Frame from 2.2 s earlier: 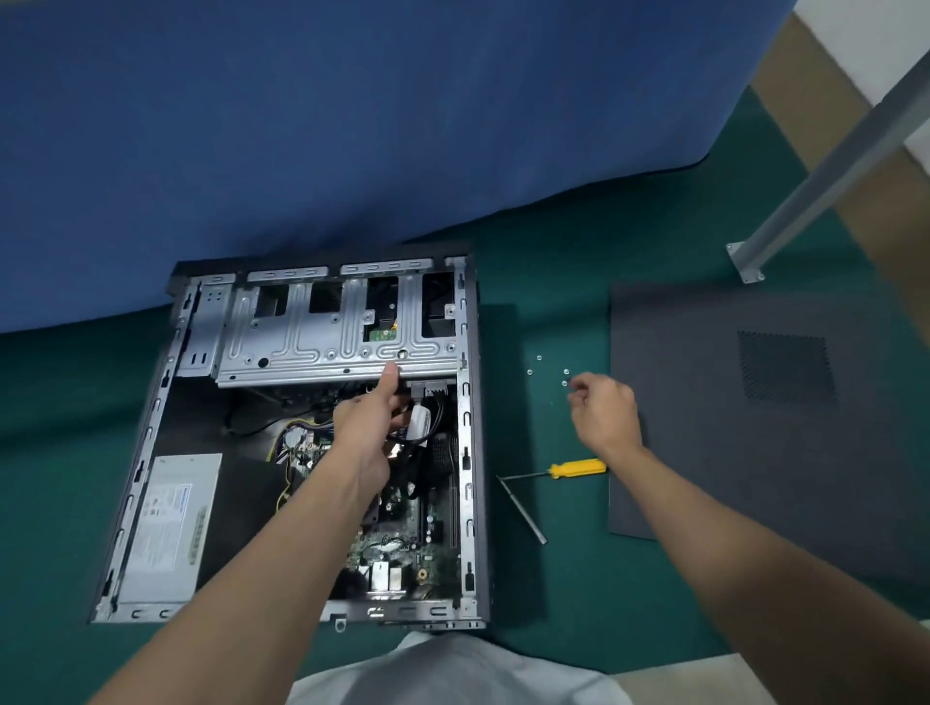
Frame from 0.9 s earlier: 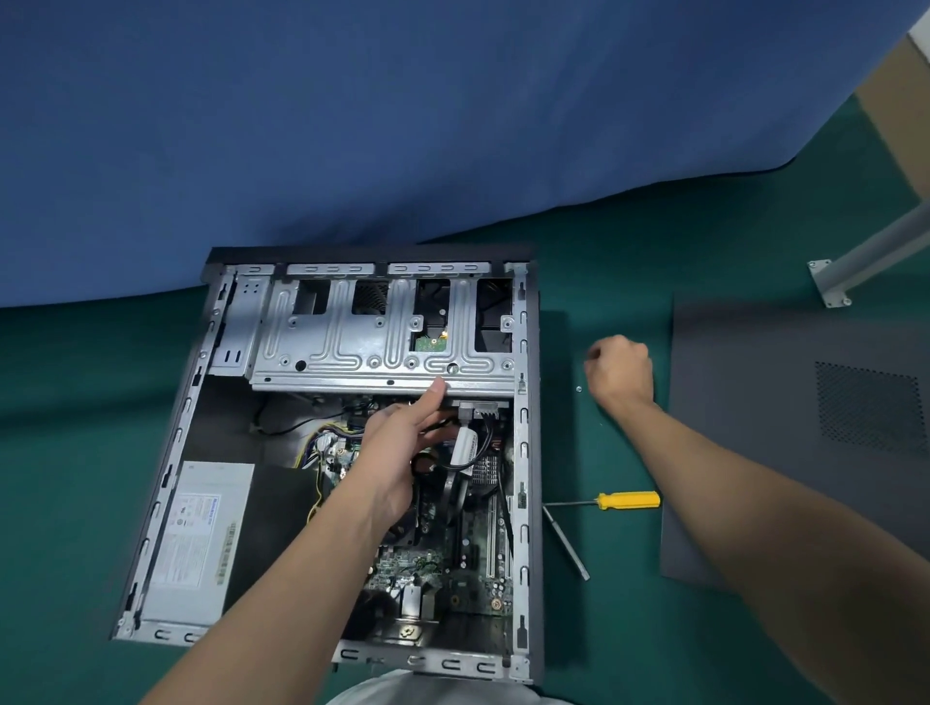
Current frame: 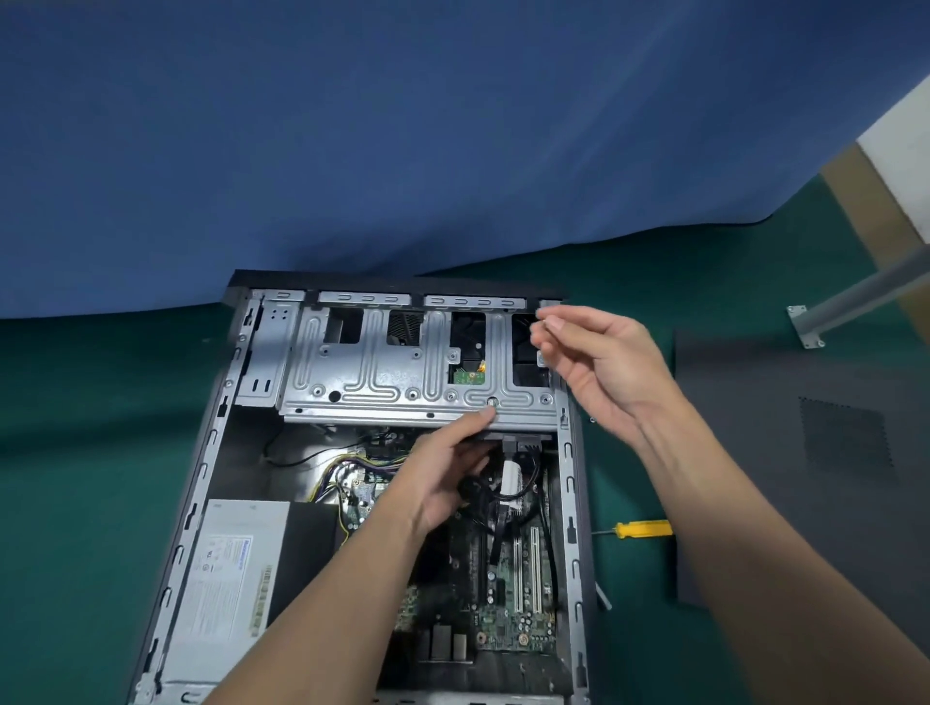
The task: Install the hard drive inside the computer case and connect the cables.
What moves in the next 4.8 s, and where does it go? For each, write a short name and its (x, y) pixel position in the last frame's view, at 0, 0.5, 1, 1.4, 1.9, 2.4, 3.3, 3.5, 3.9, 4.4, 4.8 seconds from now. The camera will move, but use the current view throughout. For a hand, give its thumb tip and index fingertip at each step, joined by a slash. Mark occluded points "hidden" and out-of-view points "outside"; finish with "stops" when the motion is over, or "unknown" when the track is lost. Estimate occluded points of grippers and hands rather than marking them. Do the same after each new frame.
small silver screw: (539, 321) (471, 324) (457, 340) (454, 353) stops
right hand: (545, 327)/(538, 317) (480, 327)/(470, 328) (460, 340)/(455, 341) (456, 349)/(453, 352) stops

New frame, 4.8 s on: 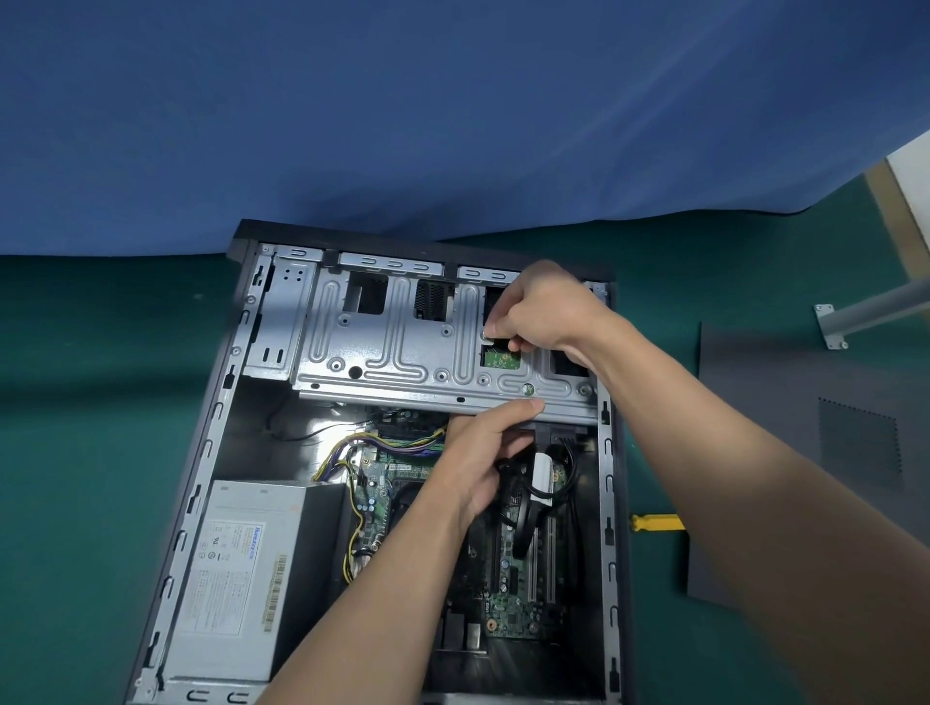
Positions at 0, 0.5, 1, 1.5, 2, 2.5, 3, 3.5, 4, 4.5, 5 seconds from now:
slim silver screwdriver: hidden hidden hidden hidden (634, 605) (619, 569) (744, 467) (562, 271) (484, 280) (479, 289) (480, 295)
right hand: (492, 329)/(491, 334) (488, 329)/(493, 336) (501, 325)/(490, 334) (504, 324)/(505, 328) (653, 354)/(643, 362) (627, 563)/(623, 550) (710, 458)/(715, 467) (534, 246)/(538, 262) (492, 248)/(497, 263) (489, 257)/(492, 270) (491, 263)/(492, 275)

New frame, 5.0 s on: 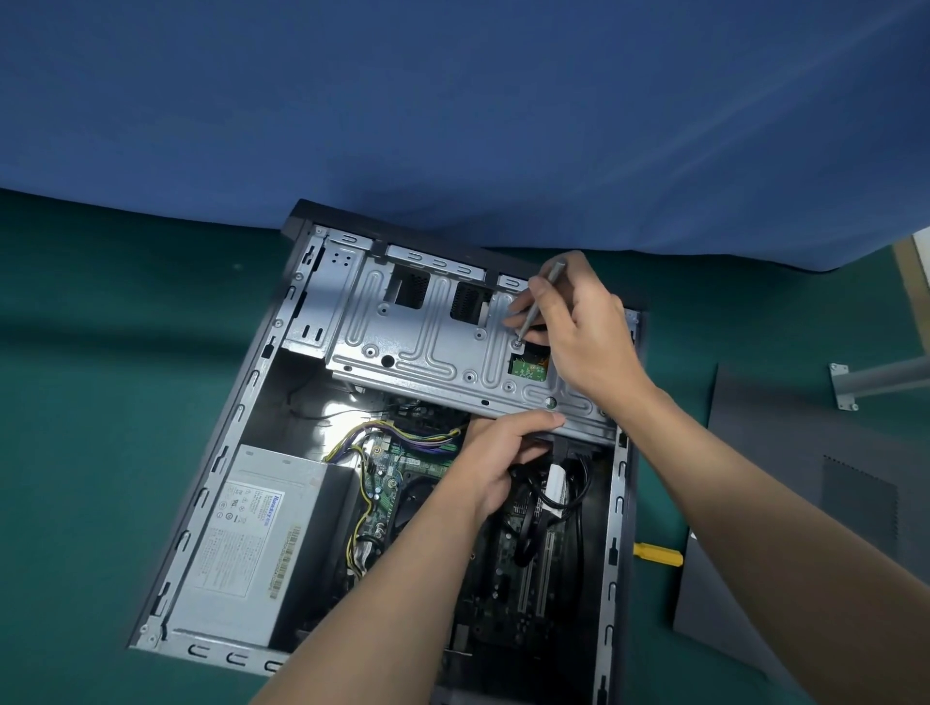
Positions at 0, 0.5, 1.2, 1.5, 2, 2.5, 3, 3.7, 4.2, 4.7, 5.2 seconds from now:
slim silver screwdriver: (538, 304) (541, 307) (539, 305) (539, 304) (528, 309) (536, 314) (532, 331) (531, 329) (529, 334) stops
right hand: (537, 275)/(536, 287) (536, 285)/(539, 290) (534, 289)/(542, 287) (527, 293)/(534, 260) (512, 284)/(533, 285) (529, 283)/(555, 291) (510, 288)/(551, 286) (541, 297)/(551, 303) (530, 293)/(550, 290) (518, 288)/(550, 283) (520, 295)/(547, 290)

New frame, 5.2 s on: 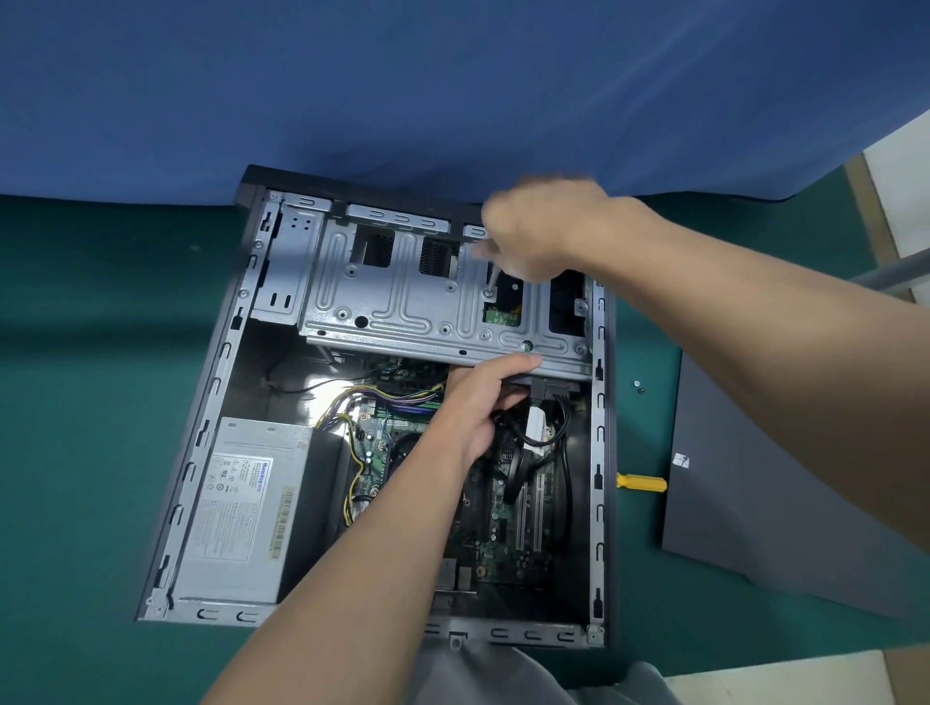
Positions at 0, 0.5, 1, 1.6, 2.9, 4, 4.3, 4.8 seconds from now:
slim silver screwdriver: (493, 273) (493, 275) (492, 271) (493, 275) (493, 276) (548, 247) (695, 359) (596, 428)
right hand: (485, 240)/(512, 233) (499, 244)/(510, 239) (494, 228)/(504, 225) (508, 240)/(515, 240) (497, 252)/(516, 256) (546, 240)/(557, 272) (672, 363)/(668, 379) (614, 455)/(595, 433)

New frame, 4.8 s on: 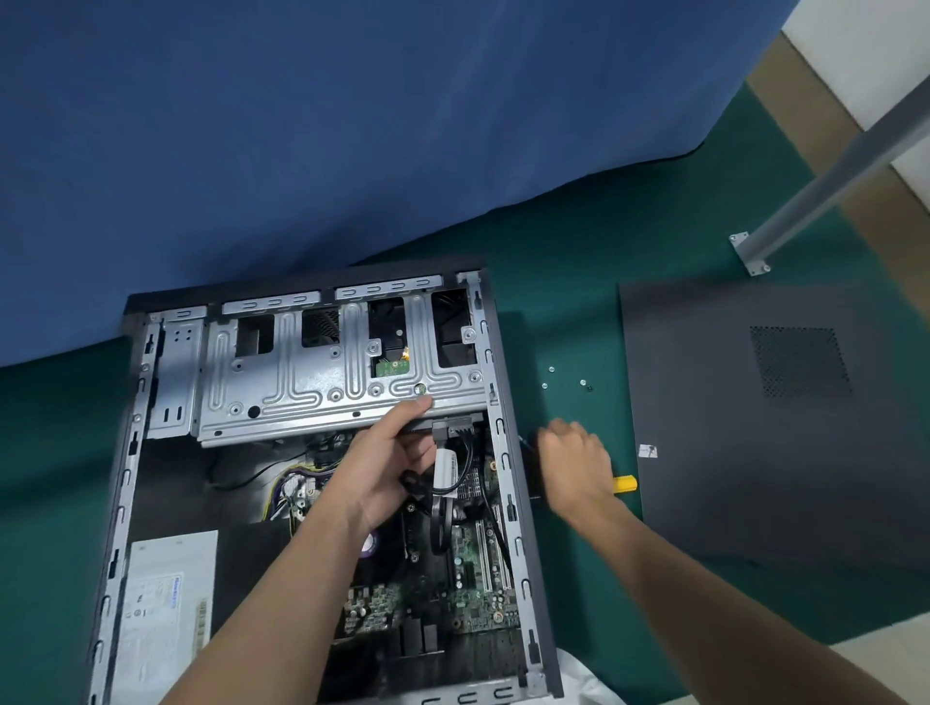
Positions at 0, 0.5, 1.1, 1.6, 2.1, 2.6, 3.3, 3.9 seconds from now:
slim silver screwdriver: (529, 446) (544, 477) (544, 477) (544, 477) (544, 477) (544, 477) (530, 412) (509, 309)
small silver screw: (543, 385) (542, 386) (518, 338) (464, 375) (469, 379) stops
right hand: (569, 466)/(547, 447) (552, 390)/(553, 394) (517, 337)/(521, 336) (462, 370)/(464, 372) (470, 378)/(467, 380) (461, 346)/(468, 351) (566, 467)/(550, 424) (499, 287)/(514, 308)

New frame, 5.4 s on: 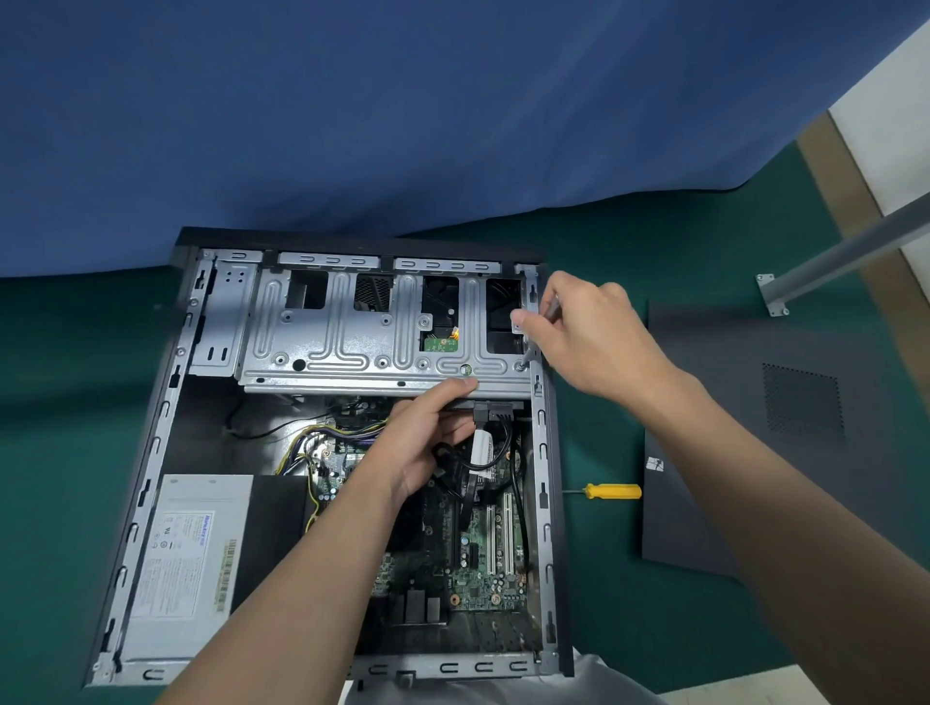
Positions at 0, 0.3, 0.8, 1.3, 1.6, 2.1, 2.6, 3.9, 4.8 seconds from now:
slim silver screwdriver: (541, 329) (534, 330) (528, 345) (527, 348) (527, 352) (521, 356) (522, 352) (516, 364) hidden
right hand: (517, 309)/(546, 324) (530, 316)/(534, 315) (519, 316)/(551, 328) (523, 318)/(563, 335) (546, 325)/(558, 328) (528, 315)/(561, 329) (522, 307)/(558, 323) (533, 338)/(547, 345) (520, 341)/(523, 349)

